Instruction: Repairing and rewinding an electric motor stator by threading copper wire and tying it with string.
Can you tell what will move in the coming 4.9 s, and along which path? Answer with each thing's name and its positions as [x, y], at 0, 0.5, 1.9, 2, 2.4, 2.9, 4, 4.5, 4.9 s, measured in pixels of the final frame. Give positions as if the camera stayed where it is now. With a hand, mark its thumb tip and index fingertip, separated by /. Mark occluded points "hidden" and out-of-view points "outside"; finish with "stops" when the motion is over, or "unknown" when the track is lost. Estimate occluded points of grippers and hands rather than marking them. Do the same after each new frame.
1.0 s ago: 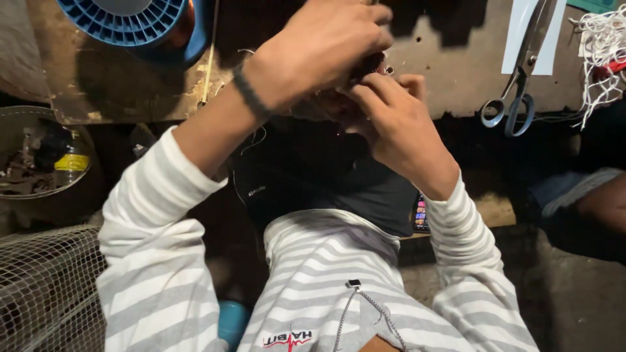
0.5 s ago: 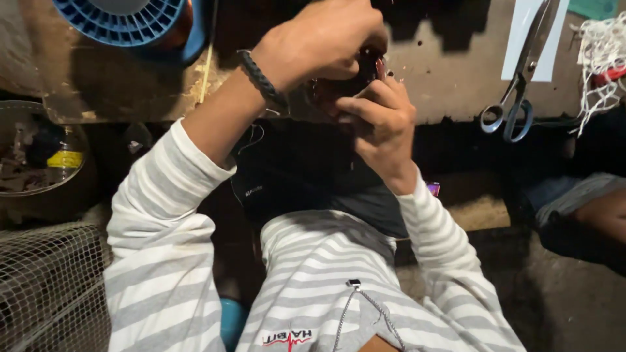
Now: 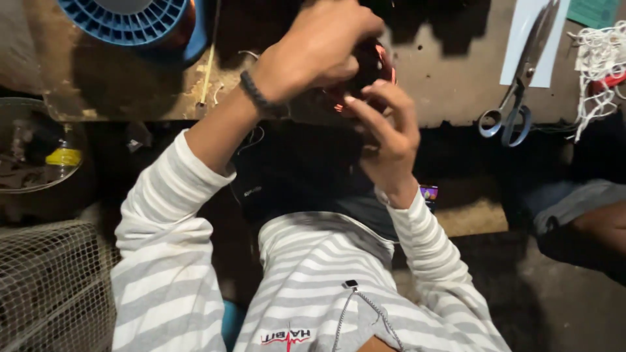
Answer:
left hand: [349, 54]/[367, 40] [365, 126]/[370, 90] [354, 112]/[350, 96] [357, 111]/[355, 97] [342, 115]/[352, 93] [327, 117]/[343, 102] [344, 133]/[346, 103] [361, 121]/[353, 88] [336, 60]/[386, 31]
right hand: [355, 120]/[351, 99] [464, 120]/[461, 100] [362, 106]/[359, 82] [365, 98]/[361, 78] [440, 143]/[437, 115] [358, 136]/[370, 84] [359, 121]/[353, 106] [410, 79]/[432, 43] [346, 113]/[342, 94]

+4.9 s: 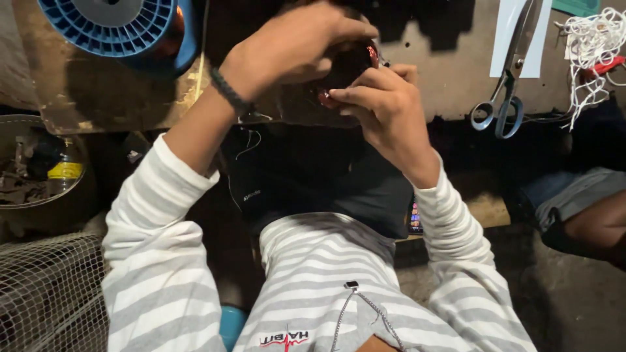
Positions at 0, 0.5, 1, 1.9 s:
blue spool of copper wire: [115, 28] [115, 28] [115, 28] [147, 13]
left hand: [326, 57]/[373, 26] [327, 52]/[371, 28] [361, 47]/[377, 20] [161, 17]/outside
right hand: [338, 109]/[332, 91] [330, 135]/[328, 99] [360, 105]/[358, 69] [330, 127]/[334, 96]

